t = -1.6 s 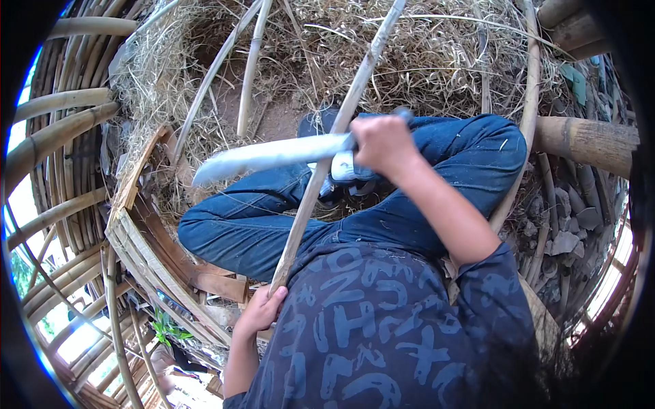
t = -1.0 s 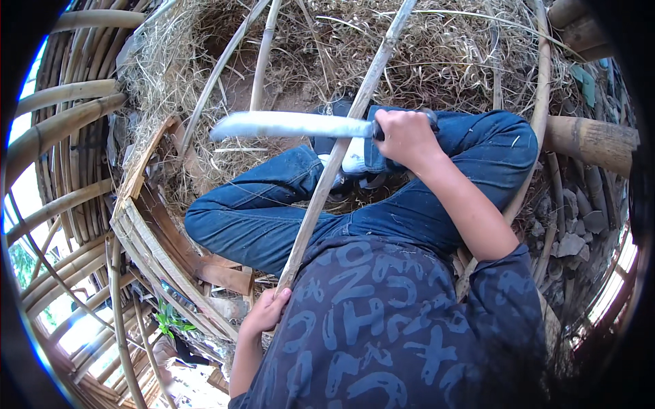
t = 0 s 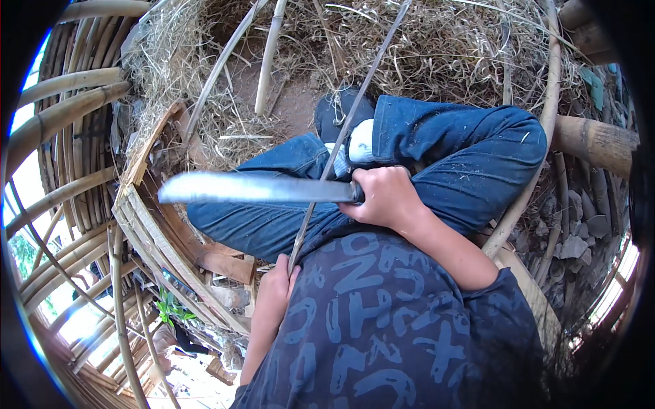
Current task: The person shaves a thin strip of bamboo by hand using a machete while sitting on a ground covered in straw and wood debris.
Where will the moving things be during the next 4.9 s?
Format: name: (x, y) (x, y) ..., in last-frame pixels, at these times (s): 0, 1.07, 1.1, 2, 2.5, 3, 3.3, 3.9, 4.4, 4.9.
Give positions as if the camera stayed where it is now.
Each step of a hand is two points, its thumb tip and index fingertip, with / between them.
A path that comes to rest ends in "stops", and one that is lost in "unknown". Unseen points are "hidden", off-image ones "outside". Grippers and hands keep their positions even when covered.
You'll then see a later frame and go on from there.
machete with a black handle: (287, 190) (308, 186) (310, 185) (298, 191) (340, 65) (315, 169) (399, 27) (298, 175) (364, 74) (344, 66)
long thin bamboo strip: (342, 135) (350, 111) (349, 111) (347, 116) (349, 114) (350, 117) (357, 119) (357, 96) (366, 100) (357, 93)
left hand: (298, 266)/(288, 268) (302, 251)/(296, 259) (301, 253)/(295, 260) (301, 250)/(295, 257) (301, 254)/(293, 262) (304, 252)/(296, 258) (302, 261)/(296, 267) (298, 257)/(291, 264) (302, 262)/(297, 267) (297, 260)/(291, 267)
right hand: (346, 200)/(363, 187) (372, 178)/(373, 171) (374, 176)/(375, 169) (365, 178)/(366, 171) (407, 108)/(419, 105) (386, 159)/(389, 151) (451, 80)/(460, 78) (360, 168)/(364, 161) (431, 90)/(434, 86) (406, 94)/(409, 91)

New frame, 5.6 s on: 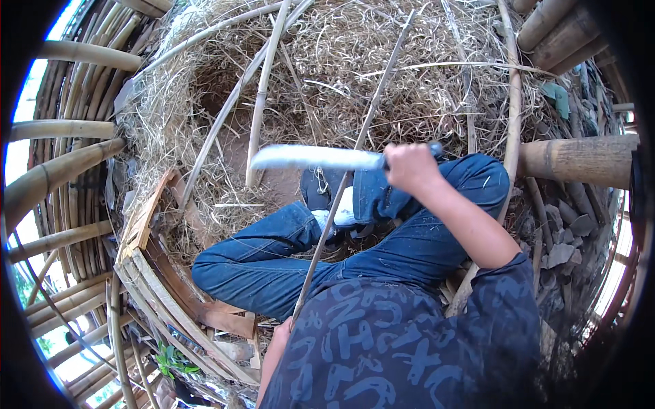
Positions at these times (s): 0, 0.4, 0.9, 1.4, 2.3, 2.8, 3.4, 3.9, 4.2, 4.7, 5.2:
machete with a black handle: (346, 160) (396, 97) (474, 43) (378, 82) (303, 235) (301, 212) (313, 189) (335, 151) (313, 186) (321, 178) (343, 143)
long thin bamboo strip: (352, 168) (356, 162) (347, 178) (340, 169) (346, 164) (340, 163) (344, 159) (341, 162) (338, 154) (337, 157) (344, 166)
left hand: (297, 321)/(295, 324) (296, 329)/(296, 329) (295, 340)/(295, 339) (288, 326)/(291, 337) (303, 301)/(302, 309) (299, 302)/(298, 314) (293, 315)/(292, 323) (288, 317)/(290, 324) (286, 316)/(286, 321) (284, 325)/(284, 321) (291, 323)/(288, 308)
right hand: (394, 166)/(396, 161) (437, 126)/(441, 122) (497, 82)/(502, 83) (421, 141)/(432, 141) (360, 220)/(364, 213) (356, 212)/(365, 204) (371, 181)/(373, 178) (382, 166)/(385, 162) (368, 182)/(371, 175) (372, 169)/(374, 164) (385, 158)/(387, 154)

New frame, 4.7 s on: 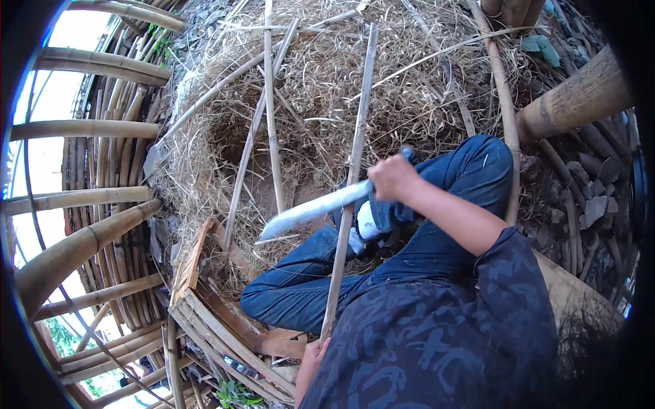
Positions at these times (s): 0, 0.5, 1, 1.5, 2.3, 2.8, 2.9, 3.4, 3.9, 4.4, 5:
machete with a black handle: (338, 199) (349, 164) (351, 166) (342, 199) (364, 194) (374, 148) (382, 125) (386, 131) (347, 258) (330, 265) (323, 266)
long thin bamboo strip: (353, 178) (364, 184) (362, 181) (361, 180) (365, 177) (365, 177) (368, 176) (362, 172) (357, 182) (348, 188) (352, 198)
left hand: (333, 340)/(333, 337) (340, 338)/(337, 325) (342, 335)/(340, 325) (344, 335)/(342, 327) (346, 338)/(347, 334) (347, 334)/(349, 333) (347, 333)/(349, 332) (345, 332)/(350, 333) (338, 321)/(343, 333) (341, 304)/(343, 317) (343, 308)/(346, 321)
right hand: (381, 180)/(382, 175) (390, 167)/(392, 163) (390, 166)/(393, 163) (387, 182)/(388, 178) (408, 172)/(408, 167) (420, 142)/(422, 138) (421, 130)/(422, 127) (431, 133)/(432, 127) (387, 257)/(393, 244) (382, 253)/(384, 241) (373, 255)/(380, 242)

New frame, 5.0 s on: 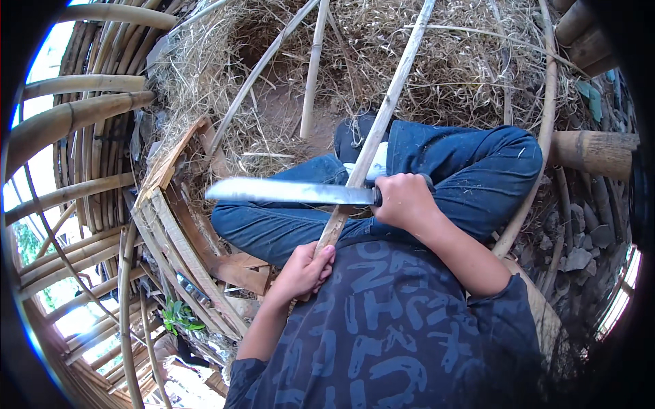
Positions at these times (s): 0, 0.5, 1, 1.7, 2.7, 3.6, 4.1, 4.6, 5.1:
machete with a black handle: (319, 194) (340, 161) (396, 90) (393, 74) (417, 61) (418, 61) (388, 100) (417, 44) (312, 200)
long thin bamboo strip: (378, 129) (375, 130) (373, 141) (377, 117) (378, 101) (378, 111) (365, 113) (366, 85) (378, 100)
left hand: (331, 248)/(329, 264) (329, 245)/(327, 259) (318, 265)/(318, 277) (308, 262)/(309, 266) (295, 265)/(296, 267) (292, 287)/(298, 269) (293, 291)/(300, 277) (296, 277)/(298, 276) (328, 235)/(334, 245)
right hand: (379, 198)/(390, 188) (401, 166)/(410, 158) (443, 124)/(451, 124) (435, 112)/(440, 109) (444, 96)/(449, 95) (460, 99)/(462, 95) (447, 111)/(449, 103) (461, 109)/(469, 108) (368, 207)/(377, 194)

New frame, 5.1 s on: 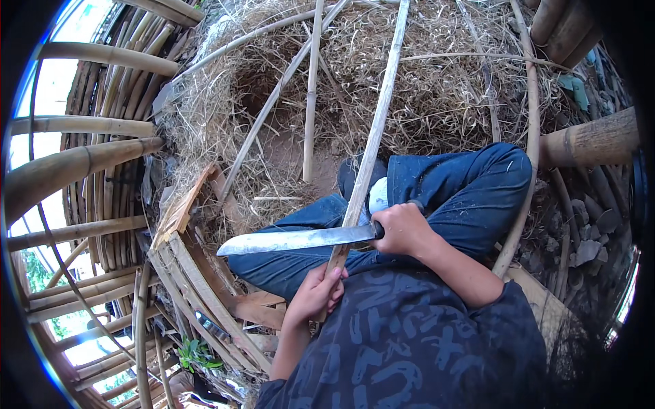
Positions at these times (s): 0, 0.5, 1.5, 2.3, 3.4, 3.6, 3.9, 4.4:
machete with a black handle: (322, 237) (326, 231) (327, 221) (321, 248) (327, 202) (368, 125) (323, 195) (325, 243)
long thin bamboo strip: (374, 141) (371, 148) (357, 163) (358, 170) (346, 178) (355, 178) (350, 172) (353, 171)
left hand: (339, 268)/(345, 277) (345, 264)/(349, 271) (334, 281)/(336, 288) (338, 281)/(342, 286) (333, 282)/(335, 287) (336, 289)/(340, 293) (337, 280)/(338, 282) (349, 277)/(343, 278)
right hand: (374, 239)/(381, 226) (380, 230)/(385, 221) (384, 212)/(389, 203) (378, 238)/(381, 226) (385, 197)/(390, 189) (414, 152)/(422, 150) (381, 209)/(388, 200) (372, 236)/(376, 226)

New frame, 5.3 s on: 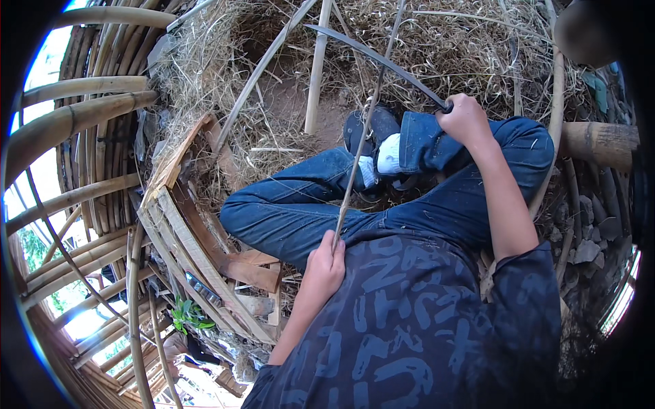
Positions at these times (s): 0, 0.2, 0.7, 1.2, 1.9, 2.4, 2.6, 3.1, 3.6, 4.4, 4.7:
machete with a black handle: (391, 66) (339, 118) (389, 67) (318, 202) (411, 51) (331, 174) (413, 54) (325, 198) (381, 69) (379, 75) (356, 152)
long thin bamboo strip: (367, 123) (368, 114) (371, 129) (367, 131) (373, 131) (365, 130) (378, 129) (367, 119) (365, 118) (374, 92) (371, 104)
left hand: (341, 240)/(338, 244) (342, 237)/(339, 240) (340, 245)/(336, 249) (341, 235)/(337, 234) (344, 242)/(339, 245) (339, 243)/(334, 245) (341, 246)/(336, 250) (340, 238)/(336, 243) (335, 251)/(331, 257) (332, 250)/(330, 258) (321, 270)/(322, 271)
right hand: (435, 115)/(442, 114) (407, 146)/(415, 140) (437, 112)/(445, 109) (378, 197)/(383, 188) (453, 93)/(463, 91) (399, 165)/(405, 159) (454, 97)/(462, 96) (381, 189)/(382, 182) (435, 106)/(442, 103) (430, 103)/(432, 100) (410, 132)/(411, 127)

